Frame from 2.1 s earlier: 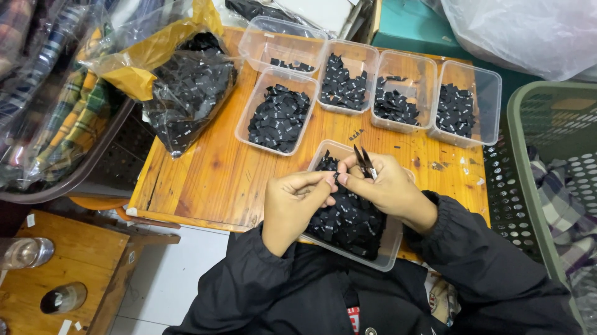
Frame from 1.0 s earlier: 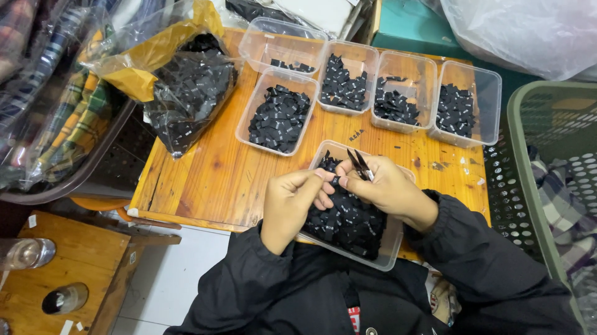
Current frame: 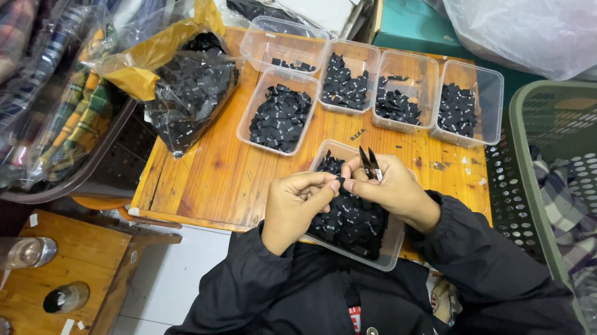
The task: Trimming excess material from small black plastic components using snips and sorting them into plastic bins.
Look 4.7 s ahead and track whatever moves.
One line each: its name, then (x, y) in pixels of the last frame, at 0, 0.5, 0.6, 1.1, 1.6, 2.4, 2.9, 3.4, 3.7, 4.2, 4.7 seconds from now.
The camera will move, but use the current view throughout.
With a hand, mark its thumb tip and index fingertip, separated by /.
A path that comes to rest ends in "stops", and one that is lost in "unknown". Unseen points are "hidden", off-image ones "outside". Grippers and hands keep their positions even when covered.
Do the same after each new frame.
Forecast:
black-bladed thread snips: (372, 167) (372, 166) (371, 166) (366, 169) (363, 167) (356, 185) (366, 171) (367, 164) (359, 178) (351, 186) (355, 187)
small black piece: (340, 180) (340, 179) (340, 178) (340, 181) (338, 179) (326, 170) (335, 176) (334, 176) (331, 171) (329, 162) (338, 164)
left hand: (336, 185)/(336, 176) (336, 184)/(338, 176) (336, 185)/(339, 176) (333, 183)/(336, 179) (332, 178)/(339, 185) (322, 171)/(325, 168) (332, 180)/(331, 172) (332, 178)/(330, 175) (328, 175)/(325, 170) (328, 162)/(335, 162) (336, 166)/(344, 168)
right hand: (342, 186)/(342, 177) (341, 187)/(341, 177) (341, 185)/(341, 176) (339, 186)/(338, 180) (342, 183)/(340, 182) (352, 165)/(339, 185) (337, 178)/(336, 175) (346, 171)/(342, 169) (367, 152)/(341, 182) (351, 168)/(341, 193) (353, 166)/(345, 192)

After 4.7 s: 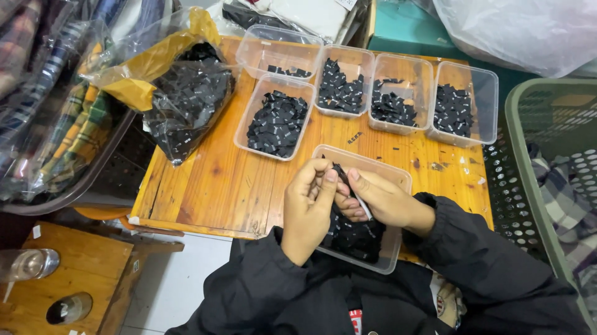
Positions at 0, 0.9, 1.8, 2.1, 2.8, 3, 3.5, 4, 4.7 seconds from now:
black-bladed thread snips: (353, 190) (355, 188) (355, 188) (355, 188) (355, 189) (355, 187) (371, 162) (370, 161) (329, 69)
left hand: (332, 170)/(340, 172) (334, 170)/(339, 174) (334, 171)/(339, 175) (334, 172)/(339, 176) (335, 171)/(340, 176) (337, 171)/(343, 174) (339, 174)/(342, 167) (342, 177)/(343, 170) (263, 173)/(266, 164)
right hand: (350, 169)/(343, 195) (351, 169)/(348, 196) (351, 169)/(351, 196) (351, 168)/(352, 196) (350, 169)/(351, 197) (351, 165)/(352, 193) (350, 168)/(346, 166) (349, 171)/(346, 167) (307, 93)/(312, 91)

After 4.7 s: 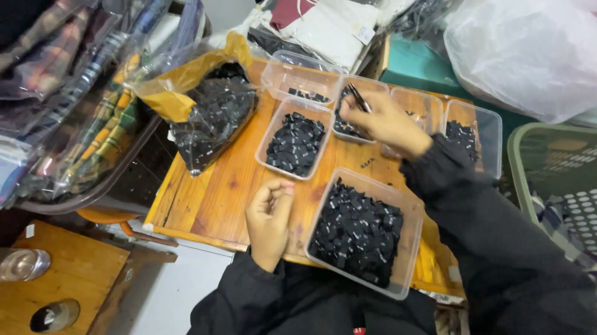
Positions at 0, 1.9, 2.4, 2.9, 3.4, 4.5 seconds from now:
black-bladed thread snips: (360, 100) (448, 161) (436, 164) (436, 153) (436, 163) (384, 169)
right hand: (337, 120)/(342, 118) (439, 161)/(442, 175) (432, 163)/(429, 179) (427, 146)/(429, 167) (422, 157)/(413, 167) (364, 168)/(361, 168)

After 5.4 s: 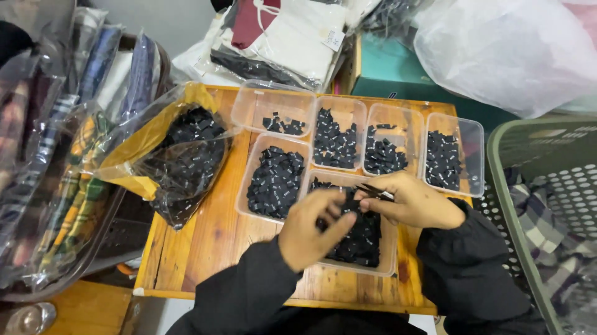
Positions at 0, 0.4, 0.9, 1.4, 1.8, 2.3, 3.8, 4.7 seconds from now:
black-bladed thread snips: (379, 194) (385, 179) (375, 191) (368, 193) stops
small black piece: (353, 201) (359, 195) (354, 177) stops
left hand: (353, 223)/(346, 198) (358, 200)/(357, 194) (351, 178)/(351, 175) (348, 169)/(352, 170) (349, 170)/(353, 173) (355, 173)/(357, 174) stops
right hand: (360, 204)/(358, 205) (363, 193)/(361, 169) (377, 174)/(359, 184) (366, 181)/(359, 196) (368, 179)/(358, 200) stops

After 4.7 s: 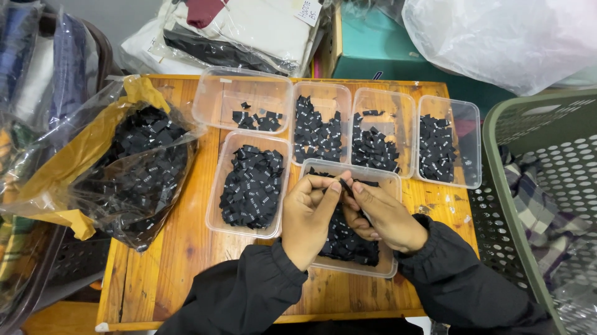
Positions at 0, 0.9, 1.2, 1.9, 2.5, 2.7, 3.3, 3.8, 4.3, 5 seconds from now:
black-bladed thread snips: (354, 199) (383, 182) (385, 179) (376, 182) (367, 196) stops
small black piece: (340, 181) (355, 186) (357, 190) (356, 194) (348, 179) stops
left hand: (344, 180)/(346, 181) (353, 192)/(352, 184) (357, 197)/(355, 193) (355, 196)/(354, 196) (345, 185)/(346, 181) (347, 187)/(348, 185) stops
right hand: (354, 179)/(351, 207) (357, 189)/(356, 185) (366, 181)/(358, 182) (359, 194)/(357, 190) (369, 173)/(358, 201) (364, 176)/(359, 205) (364, 176)/(361, 207) stops

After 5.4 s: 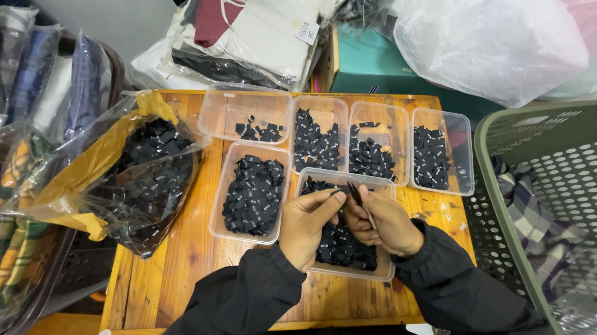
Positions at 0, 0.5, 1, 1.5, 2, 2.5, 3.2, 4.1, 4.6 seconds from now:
black-bladed thread snips: (362, 204) (380, 187) (424, 176) (367, 151) (410, 157) (371, 195) (376, 191) (372, 197) (379, 191)
left hand: (342, 196)/(344, 195) (339, 197)/(346, 193) (346, 204)/(354, 196) (355, 210)/(363, 207) (343, 218)/(343, 207) (337, 204)/(340, 208) (334, 200)/(340, 200) (330, 196)/(341, 197) (337, 205)/(345, 203)
right hand: (363, 182)/(360, 214) (353, 195)/(354, 190) (397, 165)/(403, 176) (344, 155)/(344, 156) (380, 157)/(379, 155) (349, 199)/(345, 197) (354, 193)/(351, 194) (352, 205)/(350, 204) (354, 196)/(354, 199)

